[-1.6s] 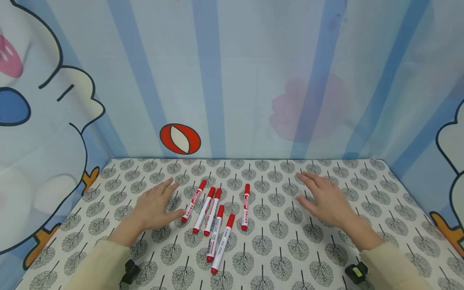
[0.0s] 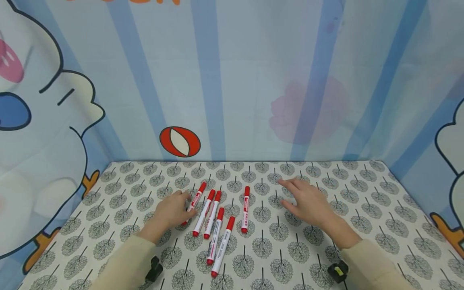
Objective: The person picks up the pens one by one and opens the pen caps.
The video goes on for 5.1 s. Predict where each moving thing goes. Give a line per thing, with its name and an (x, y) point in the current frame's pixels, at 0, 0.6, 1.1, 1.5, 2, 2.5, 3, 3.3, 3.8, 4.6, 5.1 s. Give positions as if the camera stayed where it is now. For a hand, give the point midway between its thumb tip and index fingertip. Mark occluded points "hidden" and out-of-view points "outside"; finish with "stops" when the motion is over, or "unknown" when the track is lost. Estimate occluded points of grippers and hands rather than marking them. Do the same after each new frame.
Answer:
white marker pen with red end: (192, 206) (193, 203) (191, 200) (197, 197) (209, 197) (224, 201) (238, 208) (244, 208) stops
red pen cap: (202, 186) (204, 186) (204, 185) (212, 186) (225, 189) (241, 196) (257, 206) (265, 206) (269, 205) (270, 206) (273, 205)
left hand: (196, 201) (197, 203) (193, 197) (195, 196) (205, 195) (217, 198) (230, 203) (236, 204) stops
right hand: (274, 187) (274, 188) (272, 188) (272, 188) (270, 188) (267, 190) (261, 197) (258, 202) (260, 204) (262, 205) (264, 204)

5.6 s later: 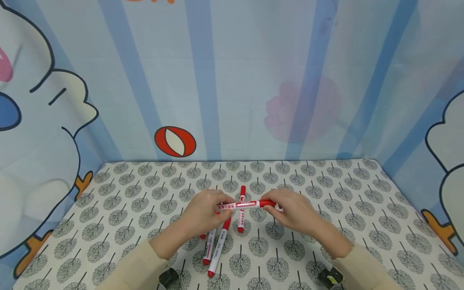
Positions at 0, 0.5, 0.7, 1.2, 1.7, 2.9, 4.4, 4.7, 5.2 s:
white marker pen with red end: (241, 205) (241, 205) (222, 198) (219, 199) (207, 199) (157, 197) (114, 209) stops
red pen cap: (268, 203) (269, 204) (288, 198) (289, 197) (289, 198) (293, 196) (296, 195) (299, 194) (304, 196)
left hand: (234, 203) (232, 203) (218, 195) (211, 197) (202, 197) (157, 198) (118, 213) stops
right hand: (259, 202) (261, 201) (276, 195) (279, 194) (280, 195) (285, 193) (287, 193) (291, 192) (296, 196)

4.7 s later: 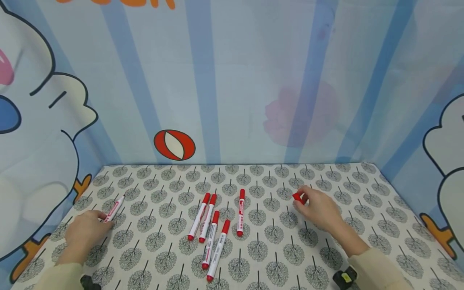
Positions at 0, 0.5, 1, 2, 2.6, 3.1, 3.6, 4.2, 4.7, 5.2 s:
red pen cap: (298, 197) (303, 199) (308, 202) stops
left hand: (118, 216) (118, 216) (118, 209) (162, 203) (174, 205) (181, 205) (192, 204) (200, 207) (202, 210) (201, 211)
right hand: (290, 195) (295, 199) (299, 201) (300, 200) (300, 198) (301, 194) (295, 190) (285, 190) (279, 191) (274, 192)

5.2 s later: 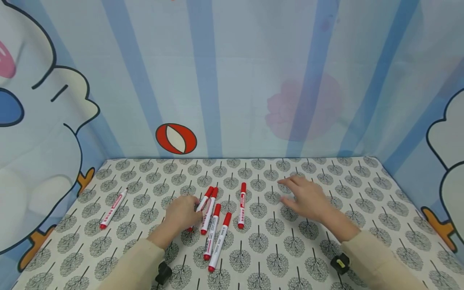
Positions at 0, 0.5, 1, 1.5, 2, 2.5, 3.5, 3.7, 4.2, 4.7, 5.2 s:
white marker pen with red end: (200, 207) (197, 202) (198, 198) (209, 197) (223, 200) (233, 201) (241, 204) (241, 204) (241, 204) (242, 204) (222, 198)
red pen cap: (209, 192) (209, 190) (213, 188) (226, 189) (242, 196) (253, 199) (264, 202) (265, 202) (265, 203) (266, 202) (283, 198)
left hand: (203, 205) (198, 202) (199, 197) (208, 195) (219, 197) (229, 198) (236, 200) (234, 202) (233, 202) (233, 202) (215, 196)
right hand: (275, 186) (274, 188) (273, 189) (270, 188) (265, 189) (257, 193) (254, 201) (255, 200) (256, 201) (256, 200) (272, 194)

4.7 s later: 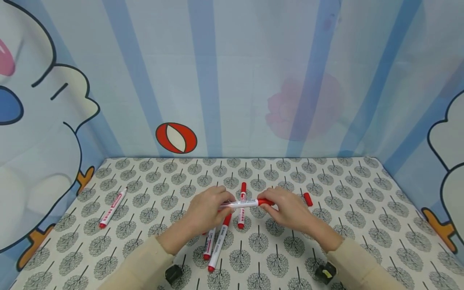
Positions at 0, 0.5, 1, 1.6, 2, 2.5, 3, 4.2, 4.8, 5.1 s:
white marker pen with red end: (242, 204) (223, 197) (209, 197) (186, 195) (176, 196) (161, 195) (143, 198) (128, 203) stops
red pen cap: (266, 202) (283, 198) (284, 198) (286, 198) stops
left hand: (234, 202) (215, 196) (203, 196) (182, 196) (173, 197) (160, 198) (144, 201) (129, 211) stops
right hand: (256, 200) (272, 194) (274, 195) (276, 195) (277, 196) stops

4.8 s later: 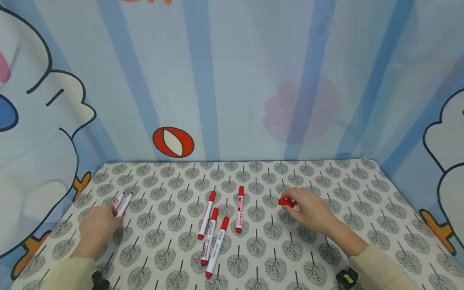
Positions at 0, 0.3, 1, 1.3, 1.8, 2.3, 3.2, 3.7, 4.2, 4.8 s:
red pen cap: (286, 202) (286, 203) (289, 201) (293, 199) (302, 194) (312, 193) (315, 198) (315, 200) (315, 201) hidden
left hand: (125, 214) (125, 214) (127, 207) (134, 203) (148, 199) (165, 198) (184, 201) (193, 200) (197, 201) (205, 208)
right hand: (277, 199) (276, 200) (280, 198) (285, 197) (293, 193) (302, 191) (308, 196) (308, 195) (309, 191) (301, 187)

